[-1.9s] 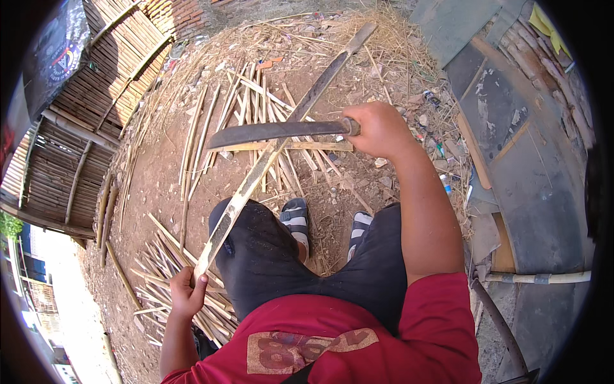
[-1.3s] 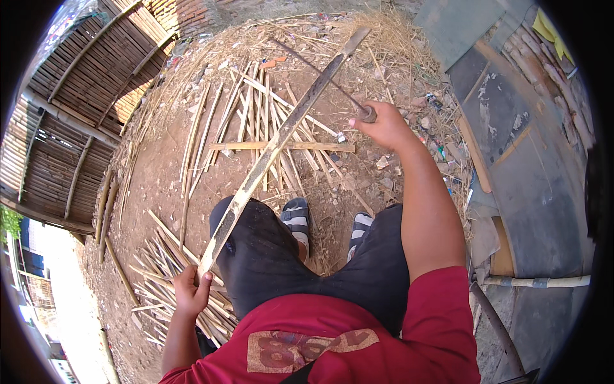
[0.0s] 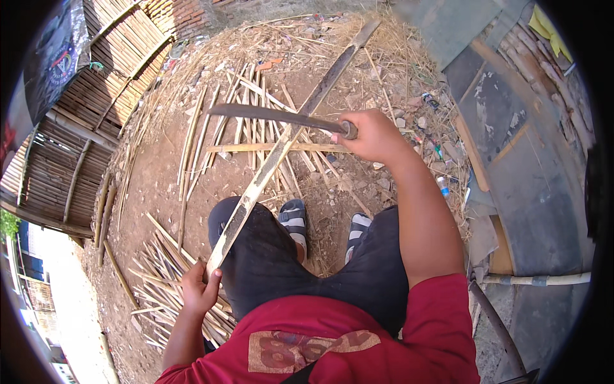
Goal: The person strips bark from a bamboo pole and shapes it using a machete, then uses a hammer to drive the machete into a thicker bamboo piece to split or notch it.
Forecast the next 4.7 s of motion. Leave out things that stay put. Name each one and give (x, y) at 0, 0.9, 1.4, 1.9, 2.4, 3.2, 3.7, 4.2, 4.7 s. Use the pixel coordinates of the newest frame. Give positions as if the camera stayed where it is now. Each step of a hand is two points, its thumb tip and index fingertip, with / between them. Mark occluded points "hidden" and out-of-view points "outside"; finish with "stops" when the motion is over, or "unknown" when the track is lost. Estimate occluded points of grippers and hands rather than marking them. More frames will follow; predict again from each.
machete with wooden handle: (288, 117) (334, 81) (315, 93) (278, 133) (279, 124) (272, 149) (273, 150) (279, 140) (280, 133)
long narrow bamboo strip with dark patches: (282, 146) (279, 144) (279, 142) (275, 145) (274, 142) (268, 134) (275, 134) (280, 133) (286, 143)
left hand: (219, 270)/(208, 278) (212, 270)/(200, 279) (212, 271)/(201, 276) (215, 270)/(209, 277) (220, 267)/(210, 276) (221, 268)/(221, 279) (224, 267)/(222, 277) (223, 265)/(215, 274) (224, 266)/(213, 273)
right hand: (334, 141)/(342, 130) (358, 117)/(368, 101) (349, 131)/(356, 118) (331, 145)/(336, 134) (327, 147)/(332, 134) (325, 144)/(330, 133) (329, 143)/(329, 128) (333, 139)/(339, 127) (335, 141)/(336, 124)

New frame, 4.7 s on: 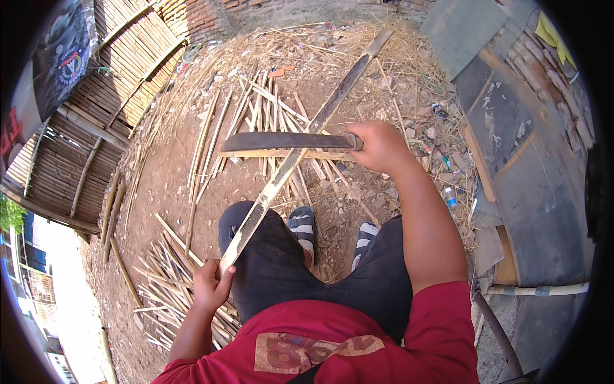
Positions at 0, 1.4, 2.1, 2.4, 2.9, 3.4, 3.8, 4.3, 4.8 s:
machete with wooden handle: (295, 140) (319, 114) (283, 172) (336, 94) (343, 89) (348, 82) (286, 165) (309, 124) (318, 124)
long narrow bamboo strip with dark patches: (299, 151) (307, 139) (304, 134) (299, 137) (306, 147) (306, 147) (306, 145) (307, 151) (297, 165)
right hand: (347, 150)/(349, 134) (362, 141)/(367, 134) (331, 167)/(335, 154) (363, 132)/(368, 121) (369, 128)/(378, 120) (371, 128)/(377, 113) (339, 160)/(335, 146) (351, 146)/(358, 137) (354, 144)/(367, 138)

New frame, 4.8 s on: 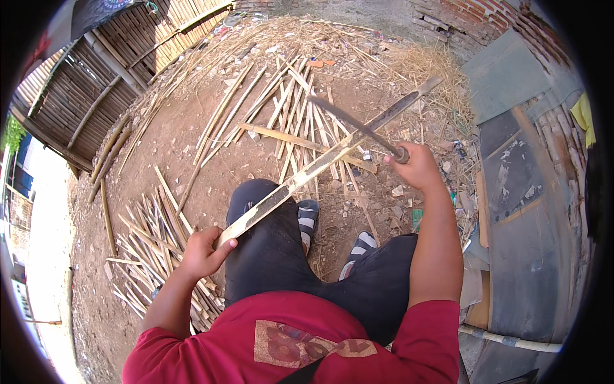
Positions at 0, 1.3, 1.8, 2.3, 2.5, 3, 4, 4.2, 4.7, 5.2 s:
machete with wooden handle: (360, 127) (453, 185) (451, 181) (446, 180) (447, 180) (442, 186) (355, 162) (365, 167) (363, 178) (365, 171)
long narrow bamboo strip with dark patches: (328, 158) (164, 248) (163, 244) (160, 233) (160, 233) (160, 233) hidden hidden hidden hidden
wide split bamboo piece with dark bands: (309, 145) (309, 145) (309, 145) (309, 145) (309, 145) (309, 145) (309, 145) (309, 145) (309, 149) (287, 158)
left hand: (235, 242)/(219, 246) (185, 281)/(176, 291) (190, 283)/(178, 288) (198, 262)/(180, 262) (216, 257)/(204, 249) (211, 273)/(197, 272) (216, 278)/(212, 282) (213, 277)/(209, 281) (219, 269)/(216, 272) (236, 230)/(233, 232)
right hand: (388, 157)/(400, 154) (458, 152)/(458, 163) (454, 147)/(455, 160) (450, 144)/(450, 157) (450, 146)/(451, 156) (444, 150)/(446, 161) (376, 171)/(383, 167) (371, 177)/(382, 176) (374, 187)/(384, 189) (384, 177)/(392, 181)

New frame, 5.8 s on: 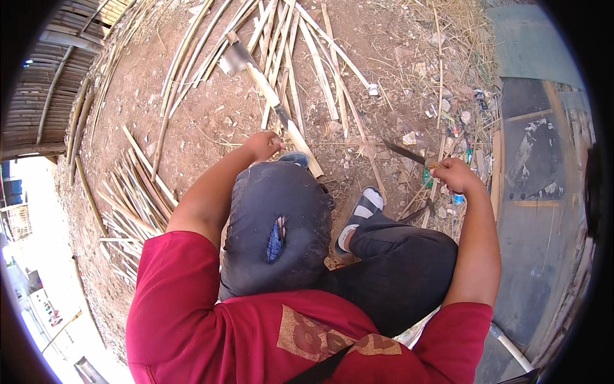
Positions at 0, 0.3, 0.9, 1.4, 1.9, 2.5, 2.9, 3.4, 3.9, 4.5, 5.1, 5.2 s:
machete with wooden handle: (414, 157) (410, 162) (419, 149) (418, 116) (473, 9) (467, 33) (492, 44) (525, 73) (457, 94) (414, 103) (376, 59) (351, 75)
wide split bamboo piece with dark bands: (274, 102) (274, 101) (281, 78) (255, 43) (317, 14) (438, 76) (458, 92) (511, 120) (460, 184) (368, 94) (285, 45) (280, 50)
left hand: (283, 146)/(277, 142) (296, 141)/(287, 130) (307, 101)/(298, 106) (263, 67)/(258, 54) (280, 113)/(270, 80) (352, 171)/(353, 152) (356, 182)/(353, 143) (354, 277)/(345, 213) (329, 312)/(276, 356) unknown
right hand: (434, 173)/(439, 178) (432, 181)/(435, 185) (442, 172)/(443, 177) (445, 147)/(446, 153) (461, 108)/(460, 80) (410, 111)/(430, 95) (416, 123)/(443, 103) (438, 130)/(465, 116) (394, 117)/(407, 118) (389, 138)/(391, 140) (365, 122)/(369, 120) (349, 135)/(358, 130)

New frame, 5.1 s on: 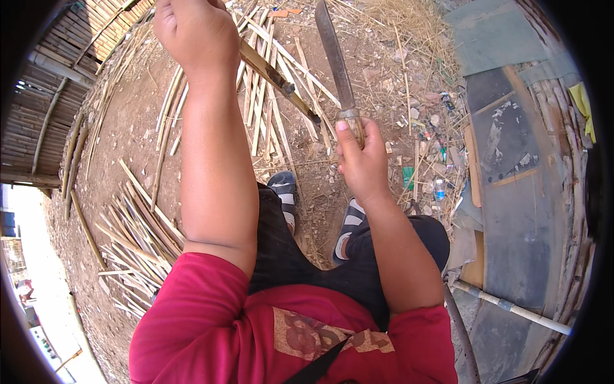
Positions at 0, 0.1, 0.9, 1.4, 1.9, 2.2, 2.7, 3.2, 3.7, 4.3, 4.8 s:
machete with wooden handle: (341, 79) (323, 94) (299, 113) (301, 108) (304, 112) (352, 71) (352, 71) (358, 71) (335, 71) (358, 75) (357, 73)
wide split bamboo piece with dark bands: (273, 75) (268, 79) (262, 87) (273, 90) (273, 90) (270, 92) (273, 89) (277, 90) stops
left hand: outside outside/(176, 8) (157, 11)/(189, 24) (173, 2)/(207, 23) (177, 3)/(211, 26) (178, 6)/(212, 28) (179, 7)/(212, 28) (187, 4)/(221, 26) (190, 5)/(223, 26) (202, 1)/(231, 28) (197, 4)/(228, 27)
right hand: (338, 127)/(342, 128) (327, 140)/(334, 137) (306, 153)/(320, 146) (310, 151)/(319, 148) (312, 157)/(324, 153) (331, 132)/(340, 130) (326, 133)/(337, 128) (330, 134)/(340, 130) (323, 135)/(335, 124) (327, 141)/(337, 132) (325, 136)/(337, 125)

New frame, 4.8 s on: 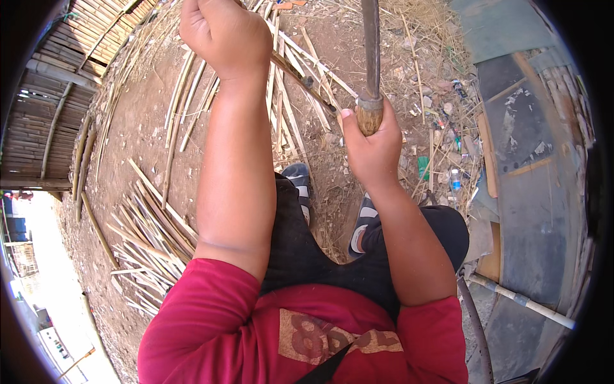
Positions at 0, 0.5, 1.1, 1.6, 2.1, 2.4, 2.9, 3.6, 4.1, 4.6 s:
machete with wooden handle: (372, 56) (357, 52) (368, 55) (359, 51) (337, 54) (318, 102) (321, 101) (320, 93) (321, 104) (326, 102)
wide split bamboo piece with dark bands: (293, 72) (296, 71) (299, 75) (301, 73) (300, 74) (303, 74) (308, 75) (303, 70) (307, 75) (312, 75)
right hand: (341, 122)/(353, 111) (345, 118)/(356, 109) (345, 122)/(357, 107) (346, 120)/(358, 108) (342, 126)/(351, 113) (334, 151)/(342, 140) (337, 147)/(345, 134) (336, 145)/(345, 127) (336, 149)/(345, 136) (336, 149)/(345, 137)

